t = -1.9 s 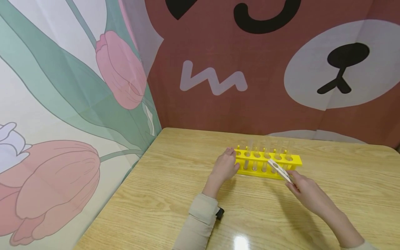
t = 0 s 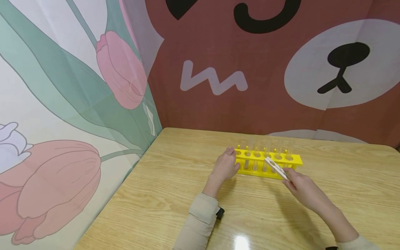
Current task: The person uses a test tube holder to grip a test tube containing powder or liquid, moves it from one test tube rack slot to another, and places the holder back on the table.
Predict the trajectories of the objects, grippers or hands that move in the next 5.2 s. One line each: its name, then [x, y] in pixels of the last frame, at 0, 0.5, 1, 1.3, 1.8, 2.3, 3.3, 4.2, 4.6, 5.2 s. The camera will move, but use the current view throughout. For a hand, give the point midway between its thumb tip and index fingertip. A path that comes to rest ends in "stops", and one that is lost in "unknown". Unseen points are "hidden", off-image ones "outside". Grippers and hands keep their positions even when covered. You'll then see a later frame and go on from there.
wooden test tube holder: [277, 169] [276, 169] [275, 169] [275, 169] [273, 168] [272, 168] stops
right hand: [284, 177] [282, 177] [280, 177] [280, 176] [279, 176] [278, 175] [277, 175] stops

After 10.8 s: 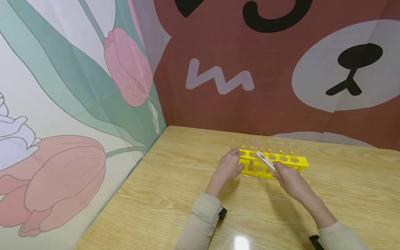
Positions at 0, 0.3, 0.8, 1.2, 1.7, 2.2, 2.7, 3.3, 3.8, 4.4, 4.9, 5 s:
wooden test tube holder: [268, 162] [268, 162] [266, 162] [265, 161] [264, 161] [262, 160] stops

